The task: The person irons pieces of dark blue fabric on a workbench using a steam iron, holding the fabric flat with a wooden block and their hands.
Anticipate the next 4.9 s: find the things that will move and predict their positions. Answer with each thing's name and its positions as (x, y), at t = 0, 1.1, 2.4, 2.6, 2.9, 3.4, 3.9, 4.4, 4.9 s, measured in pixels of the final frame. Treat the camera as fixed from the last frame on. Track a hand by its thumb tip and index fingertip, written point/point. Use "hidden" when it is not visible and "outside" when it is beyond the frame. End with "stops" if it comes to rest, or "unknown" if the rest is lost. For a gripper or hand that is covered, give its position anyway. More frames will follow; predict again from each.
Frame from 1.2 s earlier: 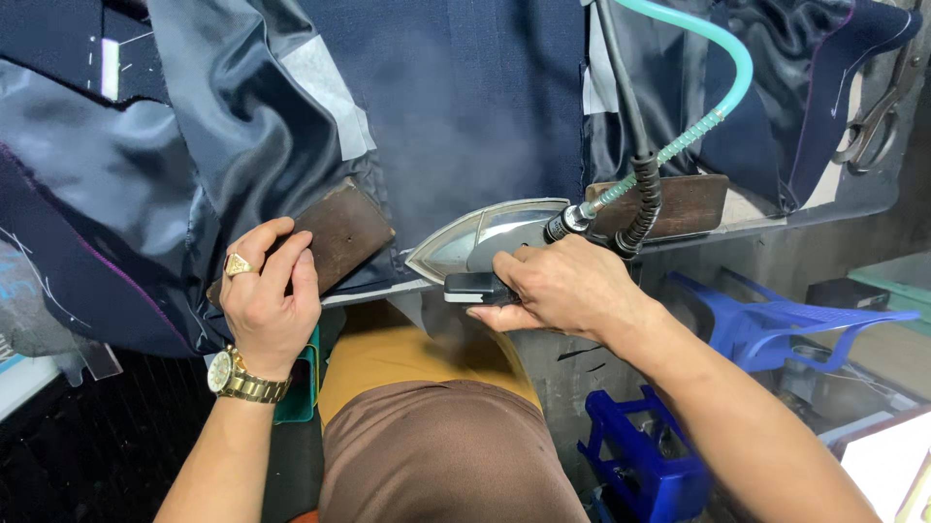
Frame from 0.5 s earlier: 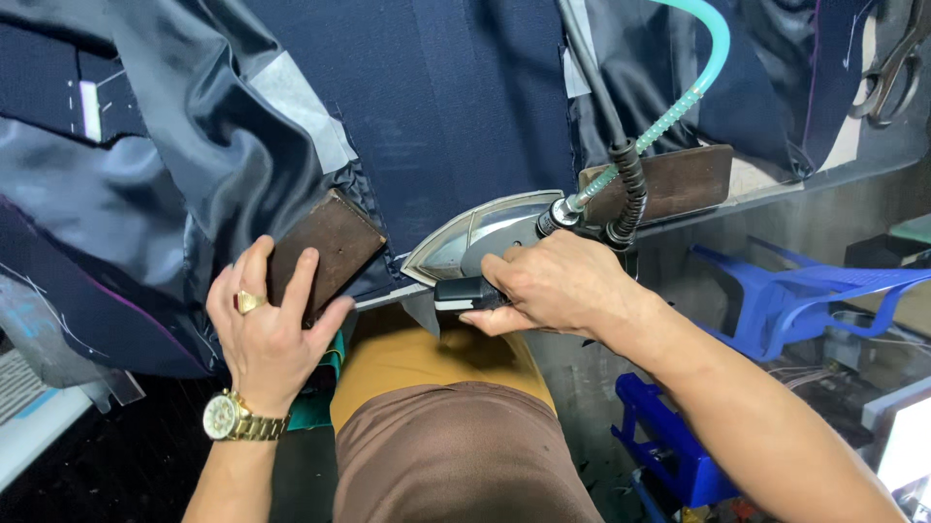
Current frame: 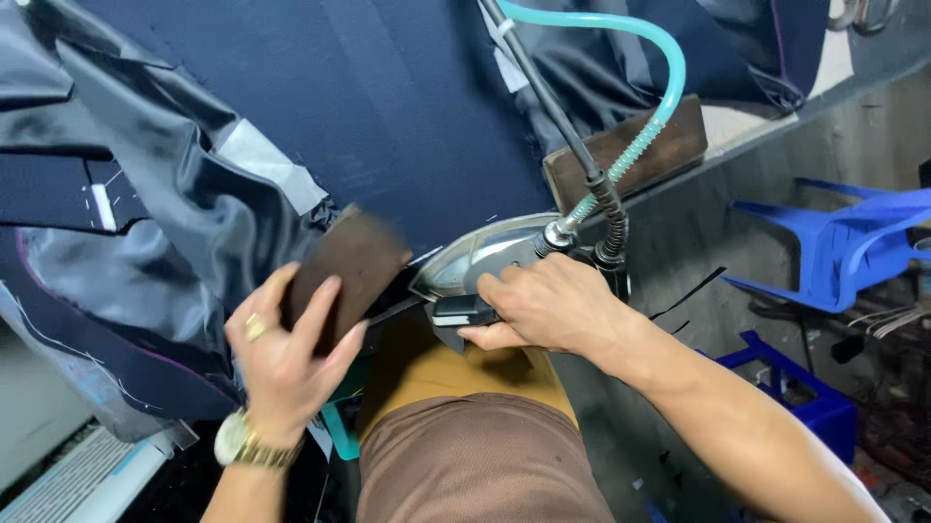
steam iron with black handle: (498, 270) (639, 305) (496, 354) (494, 349) (495, 347) (520, 346) (510, 339) (499, 342) (463, 334)
dark wooden block: (343, 276) (479, 229) (475, 222) stops
left hand: (363, 320)/(336, 284) (470, 277)/(466, 237) (324, 346)/(337, 336) (314, 346)/(327, 328) (351, 331)/(370, 310) (314, 353)/(322, 336) (337, 327)/(335, 329) (322, 345)/(319, 347) (359, 314)/(370, 300)
right hand: (467, 337)/(515, 298) (624, 364)/(660, 343) (483, 407)/(519, 388) (478, 401)/(518, 384) (478, 401)/(519, 383) (502, 399)/(540, 380) (500, 396)/(536, 372) (486, 399)/(520, 372) (445, 392)/(480, 360)

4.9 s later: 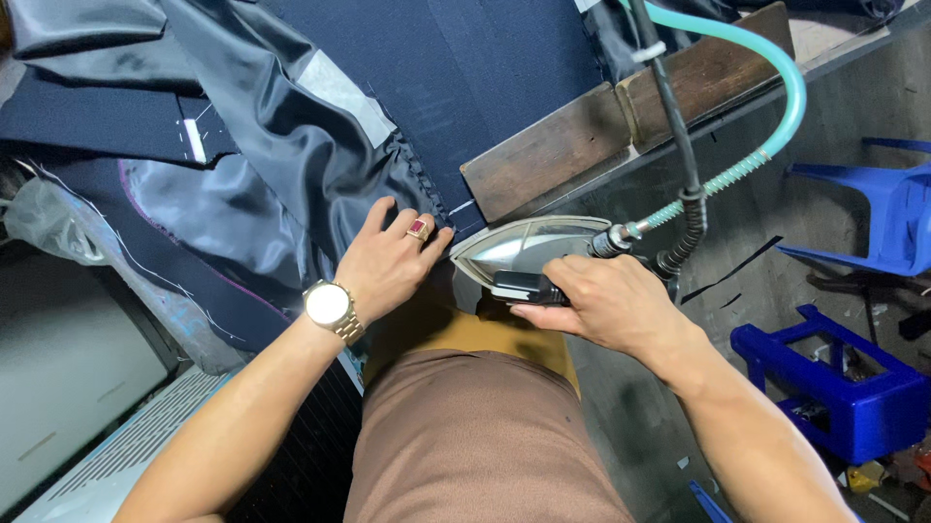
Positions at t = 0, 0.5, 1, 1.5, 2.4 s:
steam iron with black handle: (540, 259) (544, 241) (528, 230) (509, 248) (615, 290)
dark wooden block: (545, 153) (545, 153) (545, 153) (545, 153) (506, 203)
left hand: (433, 245)/(442, 232) (440, 225)/(453, 210) (430, 253)/(433, 222) (426, 248)/(426, 228) (480, 257)/(485, 213)
right hand: (523, 314)/(556, 285) (528, 295)/(571, 271) (506, 291)/(550, 262) (481, 312)/(524, 281) (585, 342)/(629, 326)

